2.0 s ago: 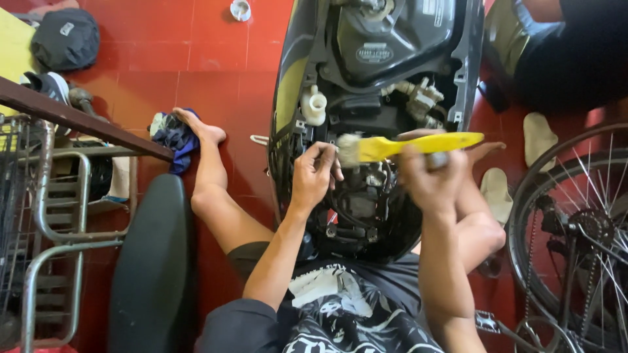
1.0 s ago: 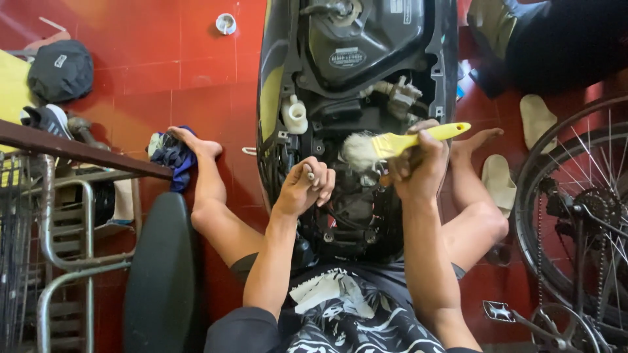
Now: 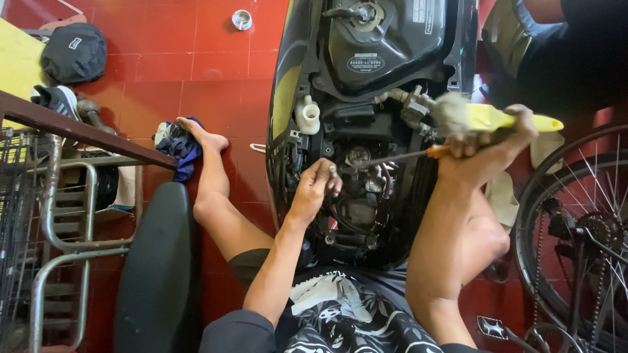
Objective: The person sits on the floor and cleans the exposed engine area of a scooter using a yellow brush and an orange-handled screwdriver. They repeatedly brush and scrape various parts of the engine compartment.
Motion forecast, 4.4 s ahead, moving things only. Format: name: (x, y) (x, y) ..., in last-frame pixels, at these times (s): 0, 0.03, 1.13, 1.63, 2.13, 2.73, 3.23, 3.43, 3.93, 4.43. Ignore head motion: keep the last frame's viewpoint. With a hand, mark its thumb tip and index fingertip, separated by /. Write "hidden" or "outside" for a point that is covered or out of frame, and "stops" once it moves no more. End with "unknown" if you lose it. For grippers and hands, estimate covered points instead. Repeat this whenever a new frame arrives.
yellow paintbrush: (496, 119) (487, 116) (364, 133) (379, 125) (381, 127) (363, 124) (367, 125) (365, 124) (378, 121) (385, 128)
small metal bolt: (333, 170) (331, 169) hidden hidden hidden hidden (310, 156) (308, 162) (322, 158) hidden
left hand: (329, 164)/(335, 179) (326, 163)/(332, 178) (322, 164)/(334, 173) (341, 180)/(345, 192) (340, 175)/(348, 188) (340, 176)/(345, 189) (303, 154)/(314, 164) (302, 158)/(314, 170) (315, 154)/(327, 166) (322, 148)/(334, 161)
right hand: (515, 116)/(494, 116) (510, 113)/(488, 115) (359, 129)/(360, 129) (381, 114)/(377, 116) (380, 117)/(375, 119) (359, 115)/(356, 117) (362, 122)/(362, 120) (370, 114)/(360, 117) (371, 114)/(374, 114) (386, 121)/(379, 119)

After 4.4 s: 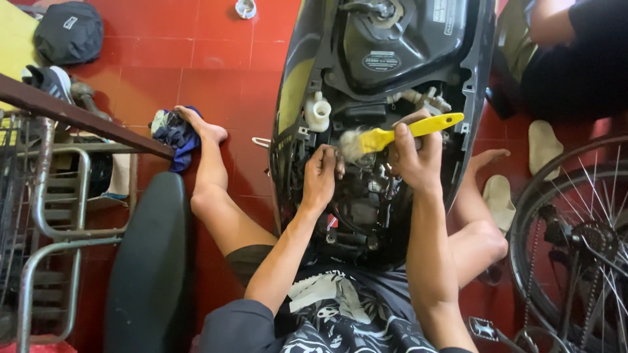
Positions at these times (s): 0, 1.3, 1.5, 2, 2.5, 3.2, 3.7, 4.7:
yellow paintbrush: (399, 133) (406, 139) (414, 147) (429, 153) (403, 170) (428, 187) (437, 198) (406, 168)
orange-handled screwdriver: hidden hidden (395, 185) (404, 184) (381, 194) hidden hidden (373, 200)
small metal bolt: hidden (335, 165) hidden hidden hidden (349, 190) (351, 187) hidden
left hand: (330, 149)/(342, 162) (328, 161)/(339, 175) (342, 165)/(354, 177) (352, 174)/(356, 179) (335, 171)/(349, 176) (343, 182)/(353, 199) (349, 185)/(354, 202) (335, 162)/(340, 189)
right hand: (401, 126)/(393, 124) (405, 131)/(401, 133) (430, 136)/(419, 139) (445, 137)/(429, 143) (411, 161)/(400, 160) (432, 179)/(421, 181) (444, 188)/(429, 190) (421, 158)/(402, 159)

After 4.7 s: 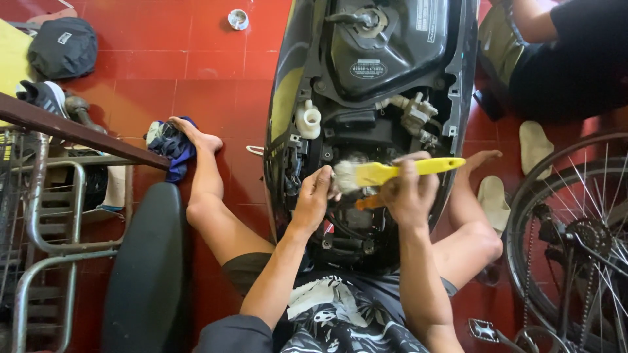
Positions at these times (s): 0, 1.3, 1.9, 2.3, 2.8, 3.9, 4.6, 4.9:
yellow paintbrush: (397, 171) (351, 206) (347, 202) (347, 202) (354, 190) (347, 145) (352, 155) (329, 146)
orange-handled screwdriver: (366, 203) (477, 186) (438, 179) (437, 178) (417, 156) (356, 114) (344, 96) (344, 93)
small metal bolt: hidden (354, 187) (351, 188) (351, 187) (353, 172) hidden hidden hidden
left hand: (328, 167)/(333, 193) (354, 194)/(353, 188) (351, 193)/(353, 185) (350, 194)/(351, 186) (355, 179)/(355, 169) (336, 136)/(330, 130) (337, 142)/(327, 133) (326, 116)/(318, 86)
right hand: (411, 161)/(393, 162) outside/(625, 183) (607, 128)/(561, 139) (602, 123)/(558, 134) (596, 102)/(528, 119) (381, 61)/(371, 96) (330, 5)/(330, 50) unknown

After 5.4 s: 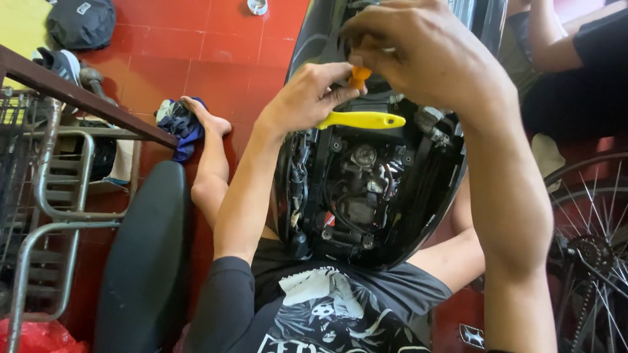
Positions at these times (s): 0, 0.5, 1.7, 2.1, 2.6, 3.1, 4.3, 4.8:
yellow paintbrush: (345, 119) (350, 108) (337, 115) (346, 124) (332, 140) (334, 155) (340, 141) (339, 130)
orange-handled screwdriver: (359, 76) (358, 66) (344, 72) (353, 79) (340, 82) (336, 96) (363, 84) (355, 79)
left hand: (360, 90)/(365, 76) (369, 77)/(362, 72) (357, 90)/(355, 70) (366, 93)/(352, 91) (351, 108)/(354, 95) (349, 119)/(353, 100) (347, 102)/(351, 85) (353, 97)/(348, 80)
right hand: (357, 49)/(349, 32) (328, 19)/(385, 32) (325, 26)/(369, 43) (322, 50)/(360, 47) (330, 87)/(315, 78) (327, 106)/(320, 79) (330, 86)/(356, 67) (326, 47)/(380, 47)

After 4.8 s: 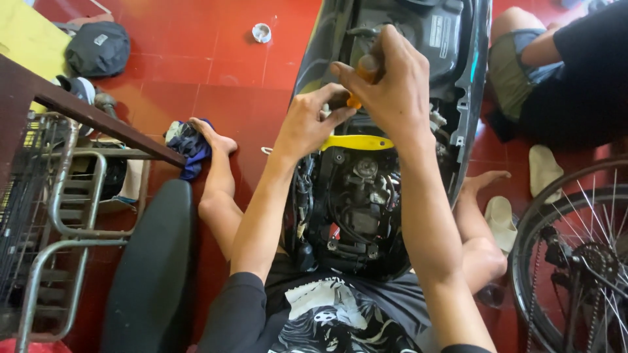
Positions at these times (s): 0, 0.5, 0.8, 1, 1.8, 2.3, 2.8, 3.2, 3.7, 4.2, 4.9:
yellow paintbrush: (343, 141) (343, 141) (345, 139) (335, 141) (345, 142) (337, 143) (332, 145) (339, 147) (351, 148) (317, 147) (329, 156)
orange-handled screwdriver: (357, 95) (352, 91) (353, 95) (350, 97) (357, 97) (334, 97) (342, 101) (348, 104) (358, 102) hidden hidden
left hand: (355, 111)/(350, 97) (356, 106)/(349, 82) (357, 105)/(358, 90) (355, 112)/(355, 92) (361, 111)/(363, 102) (353, 106)/(345, 105) (354, 111)/(357, 94) (358, 113)/(360, 103) (362, 110)/(364, 101) (335, 112)/(335, 108) (344, 116)/(342, 112)
right hand: (330, 67)/(379, 66) (335, 68)/(371, 61) (357, 67)/(335, 56) (322, 66)/(350, 59) (361, 64)/(339, 58) (335, 59)/(330, 72) (355, 30)/(342, 76) (350, 51)/(371, 90) (392, 44)/(367, 74) (323, 40)/(326, 77) (326, 58)/(342, 90)

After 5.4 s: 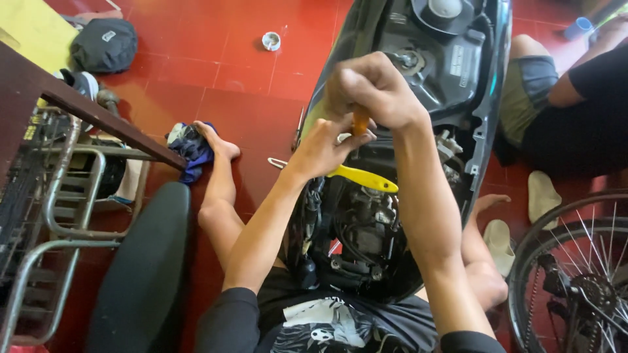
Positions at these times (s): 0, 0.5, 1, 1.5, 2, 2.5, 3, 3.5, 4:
yellow paintbrush: (348, 174) (359, 171) (353, 177) (344, 172) (361, 183) (354, 181) (353, 171) (388, 230) (386, 235)
orange-handled screwdriver: (359, 126) hidden hidden hidden hidden hidden hidden (396, 171) (369, 191)
left hand: (370, 134)/(367, 130) (364, 134)/(355, 141) (368, 137)/(363, 139) (363, 136)/(361, 143) (381, 140)/(369, 146) (367, 136)/(360, 144) (367, 134)/(356, 143) (401, 183)/(399, 188) (382, 198)/(376, 210)
right hand: (342, 77)/(356, 111) (369, 72)/(358, 113) (352, 77)/(369, 119) (357, 66)/(361, 109) (388, 91)/(394, 124) (363, 66)/(343, 96) (363, 55)/(358, 77) (429, 131)/(401, 136) (381, 249)/(384, 233)

